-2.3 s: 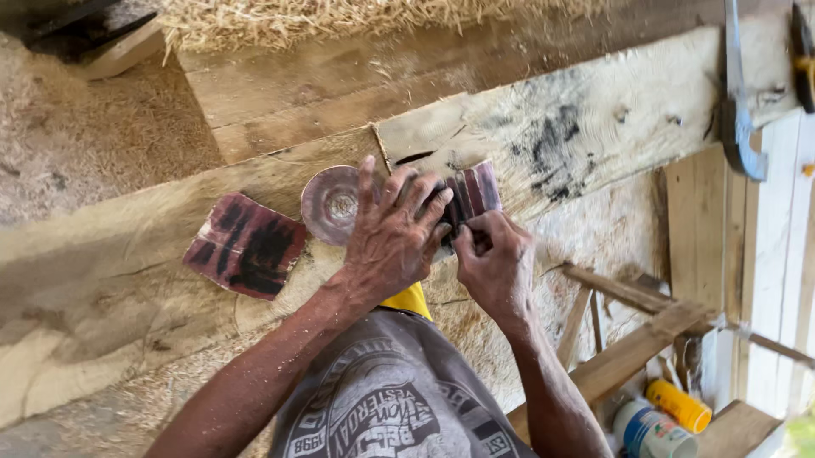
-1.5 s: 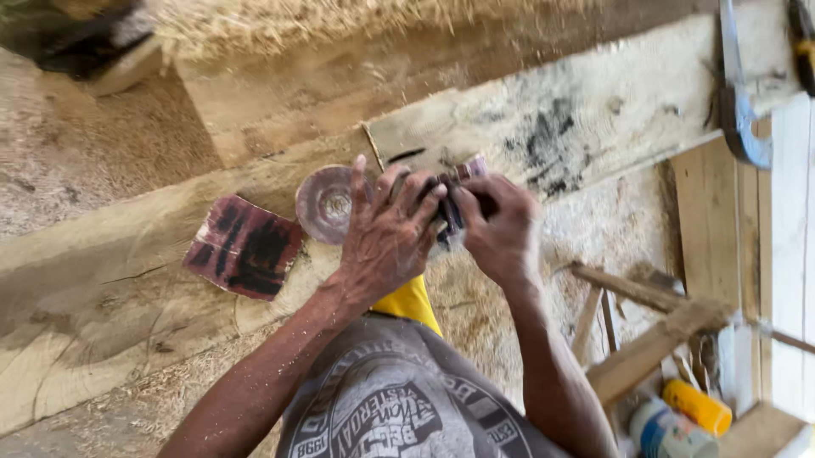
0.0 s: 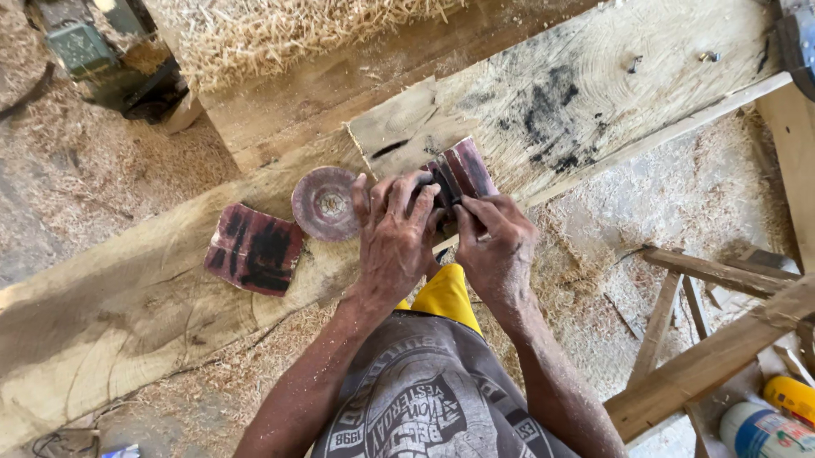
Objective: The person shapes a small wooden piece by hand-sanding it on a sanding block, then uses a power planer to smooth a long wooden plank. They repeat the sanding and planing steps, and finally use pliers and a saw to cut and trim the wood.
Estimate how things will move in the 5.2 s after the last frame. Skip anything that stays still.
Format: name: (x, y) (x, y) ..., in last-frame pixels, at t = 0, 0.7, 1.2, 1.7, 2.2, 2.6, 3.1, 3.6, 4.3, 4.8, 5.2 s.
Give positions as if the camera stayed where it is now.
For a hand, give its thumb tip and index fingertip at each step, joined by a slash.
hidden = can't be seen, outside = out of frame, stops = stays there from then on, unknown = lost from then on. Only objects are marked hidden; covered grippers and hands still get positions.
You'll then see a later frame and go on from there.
small black piece: (458, 204) (460, 202) (458, 199) (459, 196) (459, 194) (460, 193) (462, 194) hidden hidden (479, 224) (527, 249)
maroon sandpaper with black streaks and a pale edge: (456, 178) (453, 177) (453, 173) (454, 172) (452, 173) (452, 173) (453, 169) (456, 170) (448, 159) (454, 184) (452, 174)
left hand: (437, 214)/(432, 183) (442, 213)/(431, 184) (442, 211)/(432, 182) (446, 213)/(435, 184) (438, 219)/(451, 192) (435, 219)/(452, 191) (443, 211)/(436, 171) (445, 214)/(439, 179) (442, 211)/(436, 175) (441, 215)/(432, 182) (503, 257)/(524, 237)
right hand: (461, 211)/(464, 198) (461, 207)/(465, 197) (458, 207)/(462, 195) (462, 206)/(463, 194) (460, 204)/(460, 192) (463, 203)/(466, 191) (465, 201)/(471, 200) (467, 192)/(475, 198) (463, 190)/(472, 190) (477, 229)/(480, 228) (545, 251)/(530, 250)

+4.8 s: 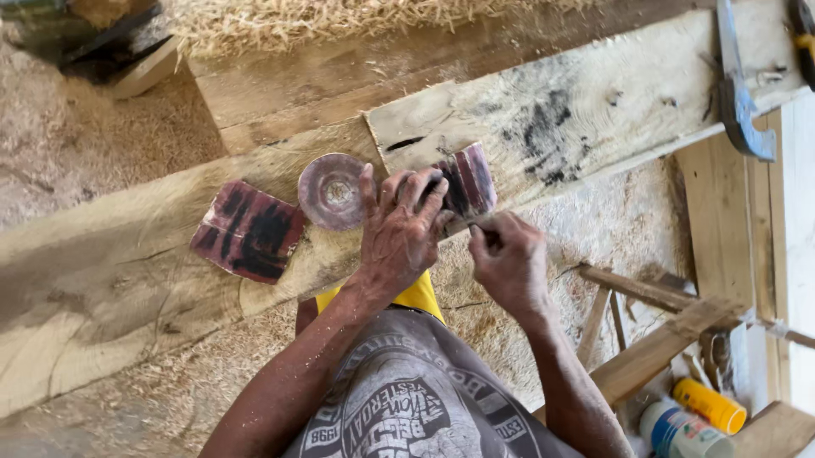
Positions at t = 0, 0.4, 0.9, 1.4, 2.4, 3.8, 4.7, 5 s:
small black piece: (476, 225) (527, 248) (671, 260) (691, 158) outside outside outside outside
yellow-handled long-nose pliers: (805, 45) (805, 45) (805, 45) (805, 45) outside outside outside outside
left hand: (448, 211)/(442, 180) (509, 252)/(532, 234) (674, 266)/(678, 257) (696, 149)/(692, 150) outside outside outside outside
right hand: (474, 229)/(476, 229) (543, 251)/(528, 250) (674, 259)/(666, 269) (803, 147)/(783, 148) outside outside outside outside

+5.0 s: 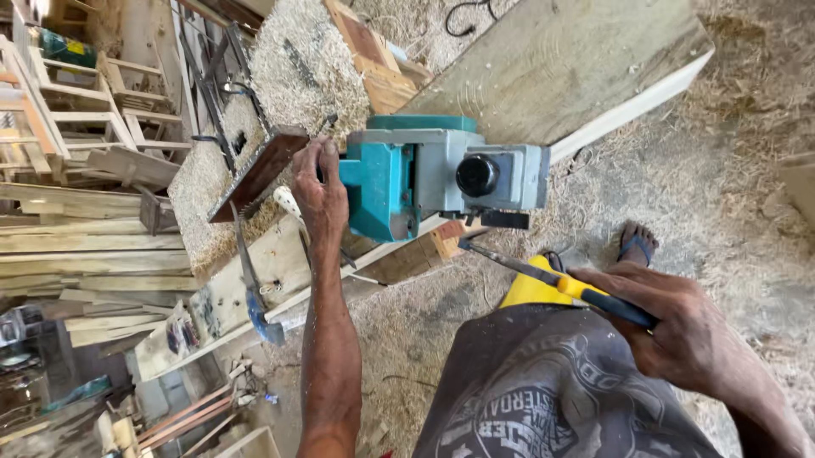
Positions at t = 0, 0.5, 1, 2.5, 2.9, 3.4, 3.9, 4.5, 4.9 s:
small black piece: (463, 243) (454, 217) (463, 206) (459, 212) (455, 211) (460, 209) (459, 205) (452, 208) (451, 215)
yellow-handled long-nose pliers: (560, 282) (545, 246) (542, 234) (526, 221) (524, 221) (526, 218) (524, 213) (533, 219) (536, 231)
left hand: (328, 147)/(326, 144) (328, 127)/(346, 144) (340, 134)/(355, 147) (335, 141)/(353, 158) (334, 141)/(351, 155) (334, 142)/(352, 158) (335, 145)/(352, 161) (322, 147)/(338, 155) (320, 152)/(336, 160)
right hand: (599, 314)/(573, 269) (600, 285)/(559, 230) (606, 280)/(557, 225) (592, 254)/(556, 212) (596, 257)/(557, 212) (589, 244)/(560, 215) (586, 241)/(556, 212) (609, 255)/(573, 215) (612, 265)/(578, 236)

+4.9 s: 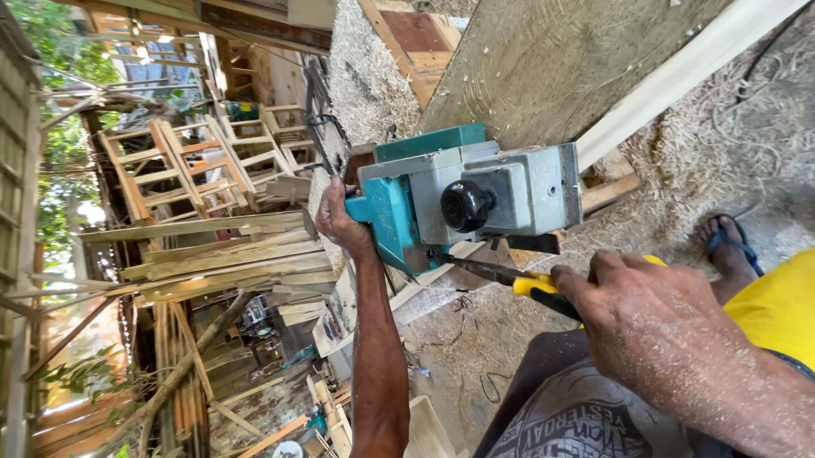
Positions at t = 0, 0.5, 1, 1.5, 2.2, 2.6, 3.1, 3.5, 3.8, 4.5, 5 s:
small black piece: (441, 257) (431, 254) (433, 257) (433, 259) (431, 254) (431, 283) (405, 285) (405, 289) (414, 286) (418, 280) (419, 260)
yellow-handled long-nose pliers: (522, 282) (498, 279) (493, 278) (490, 277) (510, 276) (517, 311) (511, 330) (485, 337) (490, 335) (496, 326) (487, 287)
left hand: (332, 183)/(350, 187) (332, 182)/(348, 185) (331, 180)/(348, 185) (331, 182)/(349, 188) (329, 183)/(341, 185) (420, 294)/(420, 272) (392, 294)/(390, 280) (401, 295)/(401, 282) (413, 294)/(411, 280) (404, 294)/(405, 281) (394, 274)/(386, 259)
right hand: (608, 326)/(576, 286) (568, 319)/(542, 277) (561, 313)/(543, 280) (556, 317)/(541, 280) (571, 307)/(543, 278) (562, 343)/(533, 312) (540, 371)/(534, 349) (496, 366)/(494, 335) (502, 364)/(499, 335) (533, 363)/(511, 324) (542, 330)/(510, 280)

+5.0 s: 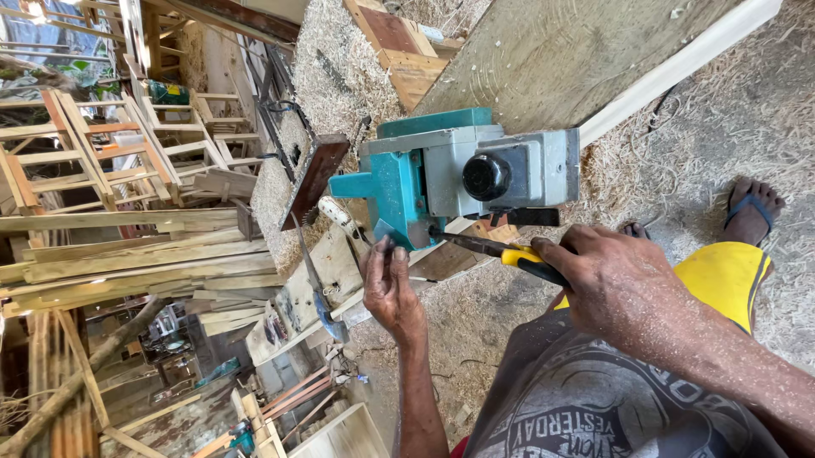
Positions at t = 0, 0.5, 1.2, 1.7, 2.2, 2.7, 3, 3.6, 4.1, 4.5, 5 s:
small black piece: (437, 234) (438, 234) (436, 239) (434, 240) (439, 239) (422, 308) (388, 410) outside outside outside (255, 429)
yellow-handled long-nose pliers: (512, 256) (502, 251) (494, 253) (497, 255) (500, 257) (514, 341) (444, 440) (306, 347) (311, 308) (307, 301) (307, 301)
left hand: (400, 256)/(388, 241) (406, 255)/(394, 240) (406, 257)/(394, 241) (404, 257)/(391, 241) (408, 254)/(395, 238) (406, 319)/(403, 300) (387, 403)/(395, 390) outside outside outside (258, 433)/(261, 425)
right hand: (576, 292)/(536, 246) (566, 285)/(532, 242) (560, 286)/(524, 243) (568, 292)/(532, 249) (566, 293)/(533, 254) (579, 369)/(541, 327) (497, 451)/(458, 428) (311, 357)/(318, 353) (317, 319)/(319, 311) (268, 447)/(266, 444) (252, 432)/(253, 428)

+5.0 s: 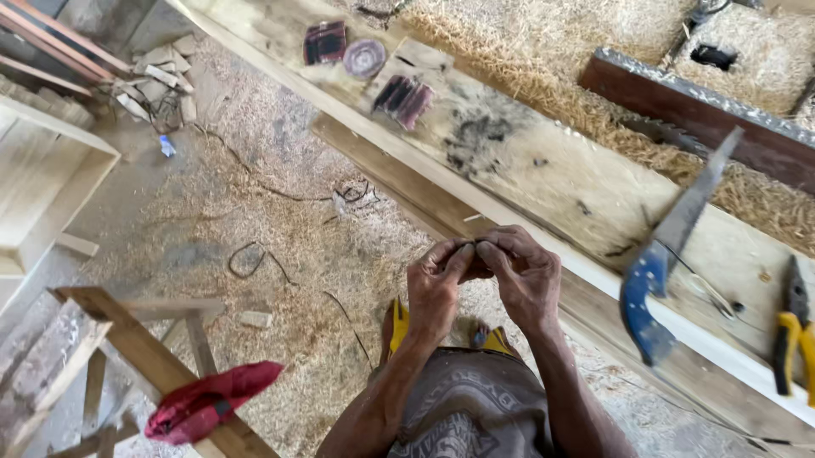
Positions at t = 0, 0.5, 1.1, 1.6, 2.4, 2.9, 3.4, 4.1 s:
small black piece: (475, 244) (449, 123) (443, 107) (465, 173) (452, 163) (414, 104) (418, 104) (430, 108)
maroon sandpaper with black streaks and a pale edge: (402, 100) (402, 100) (440, 119) (416, 85) (376, 29) (448, 82) (463, 111) (468, 117)
maroon sandpaper with black patches: (325, 42) (325, 42) (325, 42) (325, 42) (348, 35) (417, 57) (438, 89) (444, 91)
left hand: (466, 252)/(474, 247) (388, 122)/(393, 110) (428, 110)/(447, 73) (462, 49)/(465, 47) (373, 10)/(383, 7) (434, 58)/(456, 33) (444, 92)/(453, 86) (432, 100)/(452, 88)
right hand: (487, 251)/(483, 243) (454, 119)/(456, 112) (451, 106)/(452, 102) (463, 177)/(466, 176) (458, 161)/(462, 160) (413, 108)/(414, 111) (418, 109)/(418, 108) (428, 106)/(433, 108)

